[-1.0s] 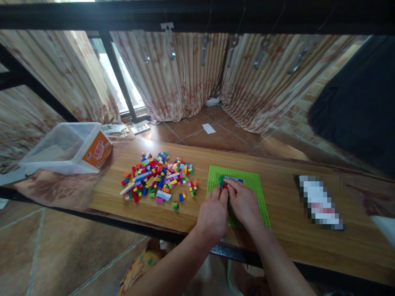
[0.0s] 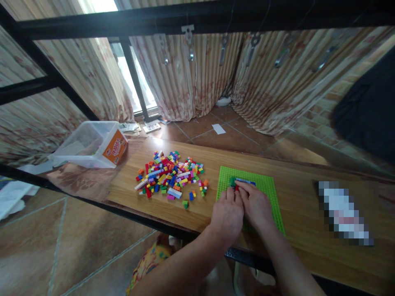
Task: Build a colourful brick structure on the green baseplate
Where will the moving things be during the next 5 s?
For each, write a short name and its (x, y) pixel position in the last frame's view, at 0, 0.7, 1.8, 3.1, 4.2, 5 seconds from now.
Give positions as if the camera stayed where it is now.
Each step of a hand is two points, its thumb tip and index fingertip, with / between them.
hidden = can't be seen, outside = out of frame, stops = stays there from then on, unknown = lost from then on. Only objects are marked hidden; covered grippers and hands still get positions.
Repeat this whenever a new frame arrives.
small orange brick: (206, 183) (206, 183) (206, 183) hidden (240, 187) (240, 182)
left hand: (236, 203)/(238, 193) (236, 206)/(238, 190) (234, 206)/(238, 188) (226, 192)/(225, 180) (240, 185)/(239, 184) (231, 188)/(228, 181)
right hand: (241, 187)/(233, 183) (256, 182)/(249, 178) (254, 185)/(252, 182) (254, 185)/(252, 182) (239, 190)/(233, 186) (242, 183)/(239, 180)

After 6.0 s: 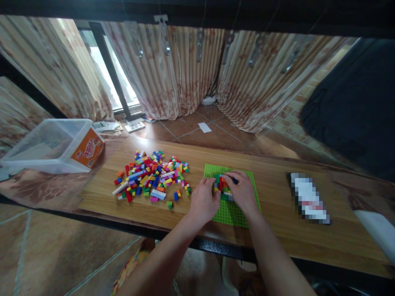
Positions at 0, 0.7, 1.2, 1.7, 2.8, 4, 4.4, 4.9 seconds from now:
left hand: (217, 191)/(216, 181) (219, 195)/(218, 180) (224, 199)/(222, 181) (224, 199)/(222, 179) (224, 199)/(224, 181) (226, 201)/(223, 181) (210, 186)/(215, 176) (175, 163)/(177, 159)
right hand: (225, 176)/(224, 175) (224, 176)/(222, 176) (228, 177)/(222, 175) (227, 177)/(221, 175) (227, 178)/(221, 175) (227, 179)/(223, 175) (229, 178)/(227, 173) (190, 198)/(189, 195)

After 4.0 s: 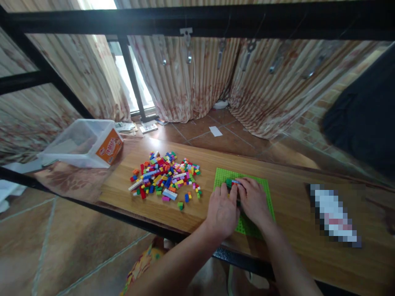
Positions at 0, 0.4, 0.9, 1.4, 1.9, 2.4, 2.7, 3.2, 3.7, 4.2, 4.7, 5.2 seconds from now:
left hand: (238, 208)/(236, 186) (222, 190)/(228, 181) (189, 165)/(190, 161) (194, 167)/(195, 164) (209, 174)/(210, 171) (212, 176)/(214, 174) (211, 176)/(213, 173) (211, 176)/(213, 174) (211, 177)/(214, 175) (216, 184)/(221, 184) (229, 198)/(230, 183) (228, 199)/(229, 185)
right hand: (239, 185)/(235, 181) (242, 183)/(240, 178) (201, 201)/(200, 198) (201, 197)/(196, 193) (249, 183)/(243, 182) (242, 183)/(238, 184) (245, 182)/(242, 181) (242, 180)/(239, 183) (241, 181)/(238, 183) (251, 180)/(245, 180) (253, 190)/(240, 186) (251, 193)/(240, 188)

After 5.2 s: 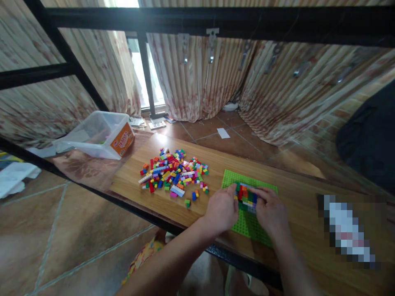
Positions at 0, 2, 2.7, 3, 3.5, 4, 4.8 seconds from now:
long white brick: (177, 192) hidden (215, 176) (217, 176) (221, 178) (237, 181) (254, 192)
long light blue brick: (178, 190) (176, 188) (210, 175) (214, 176) (217, 180) (213, 177) (223, 187)
left hand: (235, 201)/(237, 186) (200, 170)/(206, 164) (215, 179)/(215, 184) (216, 180)/(215, 188) (221, 181)/(215, 190) (212, 181)/(210, 186) (221, 192)/(228, 186)
right hand: (260, 197)/(247, 190) (187, 197)/(189, 183) (216, 184)/(219, 183) (218, 183)/(217, 186) (222, 183)/(220, 196) (239, 186)/(235, 184) (253, 197)/(251, 190)

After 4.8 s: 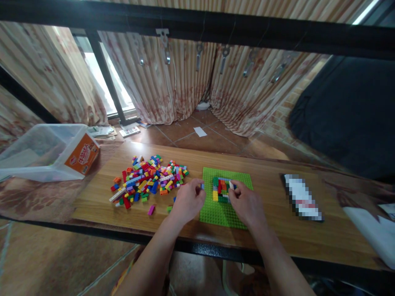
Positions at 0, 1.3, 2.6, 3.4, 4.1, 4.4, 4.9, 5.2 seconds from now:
long light blue brick: (202, 187) (200, 185) (227, 193) (248, 186) (239, 193) (236, 192) (236, 194) (234, 195)
left hand: (202, 192)/(208, 184) (200, 189)/(204, 183) (221, 195)/(224, 195) (214, 191)/(215, 190) (215, 194)/(216, 192) stops
right hand: (231, 190)/(229, 184) (233, 182)/(236, 181) (227, 197)/(220, 187) (247, 188)/(245, 193) (238, 194)/(236, 199) (234, 192)/(234, 198) stops

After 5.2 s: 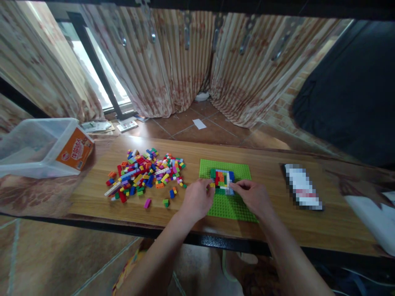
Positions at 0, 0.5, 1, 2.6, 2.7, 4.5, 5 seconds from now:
magenta brick: (148, 203) (148, 203) (148, 203) hidden hidden (237, 184) (234, 183)
left hand: (212, 188)/(215, 186) (212, 189)/(214, 183) (212, 190)/(214, 186) (149, 159)/(150, 155) (151, 160)/(151, 155) (206, 191)/(210, 194) (207, 191)/(211, 195)
right hand: (229, 182)/(232, 189) (233, 181)/(234, 192) (229, 190)/(233, 194) unknown

